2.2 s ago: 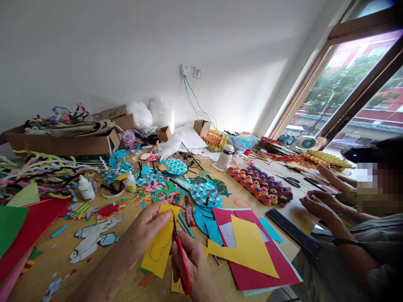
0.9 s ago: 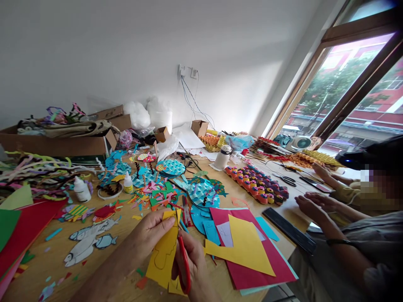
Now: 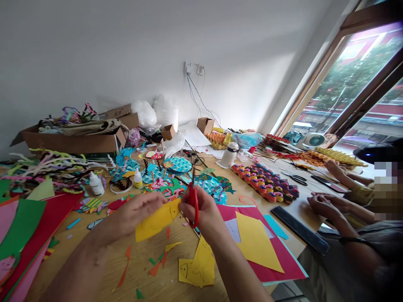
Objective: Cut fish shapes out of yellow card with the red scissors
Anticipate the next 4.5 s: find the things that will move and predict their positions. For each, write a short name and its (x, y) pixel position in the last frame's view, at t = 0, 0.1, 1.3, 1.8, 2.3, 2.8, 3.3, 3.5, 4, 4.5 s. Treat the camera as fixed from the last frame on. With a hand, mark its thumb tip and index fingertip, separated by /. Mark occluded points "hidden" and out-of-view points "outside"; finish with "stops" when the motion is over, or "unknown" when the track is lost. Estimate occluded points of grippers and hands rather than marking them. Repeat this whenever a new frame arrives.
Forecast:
red-handled scissors: (193, 198) (205, 195) (175, 237) (176, 237) (177, 237) (177, 237) (180, 241) (181, 242) stops
yellow card piece with fish outline: (158, 220) (171, 195) (141, 193) (143, 195) (145, 196) (146, 196) (146, 194) (147, 194) stops
left hand: (164, 201)/(167, 207) (156, 189)/(160, 191) (165, 194)/(166, 198) (166, 194)/(166, 199) (166, 194)/(167, 200) (168, 195)/(168, 200) (168, 196)/(171, 200) (169, 198)/(172, 203) (167, 201)/(171, 205) (170, 198)/(174, 203)
right hand: (178, 206)/(183, 203) (190, 193)/(196, 192) (166, 226)/(170, 243) (167, 222)/(168, 243) (167, 222)/(170, 243) (167, 224)/(171, 245) (169, 229)/(175, 248) (169, 232)/(177, 251) (172, 234)/(182, 252) (173, 233)/(180, 251)

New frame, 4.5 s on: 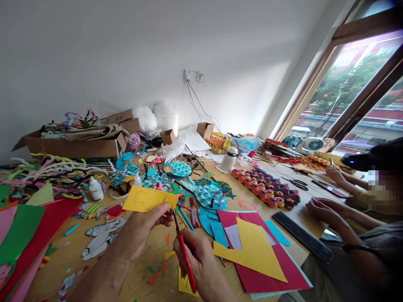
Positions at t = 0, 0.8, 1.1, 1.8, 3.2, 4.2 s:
red-handled scissors: (183, 250) (194, 212) (191, 250) (183, 258) (182, 260) (194, 227)
yellow card piece with fish outline: (150, 200) (166, 195) (157, 190) (160, 193) (161, 194) (157, 188)
left hand: (170, 203)/(174, 208) (173, 208)/(176, 212) (165, 201)/(167, 204) (167, 207)/(167, 210) (170, 208)/(171, 211) (166, 200)/(167, 203)
right hand: (173, 239)/(180, 258) (180, 212)/(184, 212) (177, 239)/(186, 261) (170, 249)/(180, 267) (171, 248)/(179, 269) (176, 231)/(181, 227)

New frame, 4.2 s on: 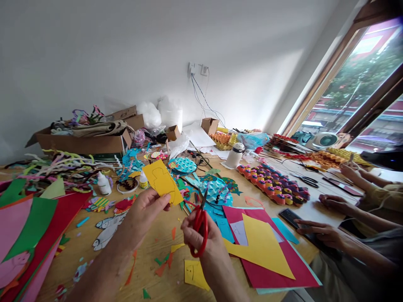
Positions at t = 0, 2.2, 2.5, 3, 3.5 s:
red-handled scissors: (200, 222) (176, 237) (174, 238) (176, 236) (178, 236)
yellow card piece with fish outline: (162, 183) (139, 203) (140, 205) (144, 206) (146, 206)
left hand: (172, 195)/(173, 198) (161, 191)/(163, 189) (161, 192)/(166, 195) (163, 194)/(161, 189) (167, 194)/(165, 192)
right hand: (182, 226)/(188, 222) (167, 222)/(170, 242) (163, 222)/(168, 244) (163, 219)/(168, 240) (167, 219)/(170, 240)

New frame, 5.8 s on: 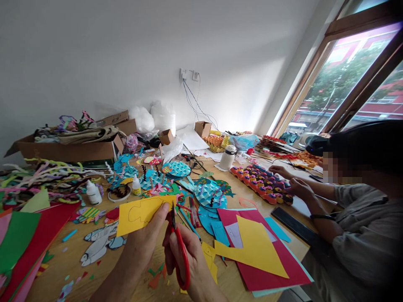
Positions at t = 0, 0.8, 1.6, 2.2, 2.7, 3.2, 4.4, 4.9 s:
yellow card piece with fish outline: (145, 214) (147, 206) (150, 208) (149, 206) (150, 204) (152, 206) stops
left hand: (164, 205)/(164, 200) (166, 205)/(169, 211) (169, 208)/(171, 214) (167, 211)/(171, 216) (166, 208)/(168, 209) (167, 212)/(170, 215) stops
right hand: (172, 229)/(168, 251) (172, 234)/(167, 256) (175, 237)/(175, 258) (174, 236)/(174, 262) (173, 237)/(172, 262) (173, 236)/(175, 261) (173, 238)/(177, 260) (173, 244)/(181, 263)

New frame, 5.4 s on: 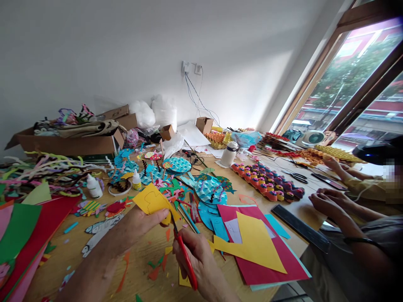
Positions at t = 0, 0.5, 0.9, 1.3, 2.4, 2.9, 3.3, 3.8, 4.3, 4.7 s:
yellow card piece with fish outline: (155, 203) (156, 203) (157, 204) (158, 204) (166, 209) stops
left hand: (168, 209)/(171, 211) (170, 208)/(172, 208) (170, 209)/(173, 207) (171, 205)/(167, 211) (177, 207)/(169, 222) (177, 208)/(168, 224) (178, 208)/(169, 224) (177, 208)/(170, 222) (178, 207)/(175, 217) (178, 209)/(175, 217)
right hand: (172, 240)/(179, 257) (172, 241)/(179, 257) (173, 240)/(180, 257) (173, 236)/(177, 258) (178, 231)/(174, 252) (180, 233)/(165, 245) (181, 231)/(173, 250) (180, 231)/(178, 254) (180, 234)/(175, 253) (181, 236)/(167, 250)

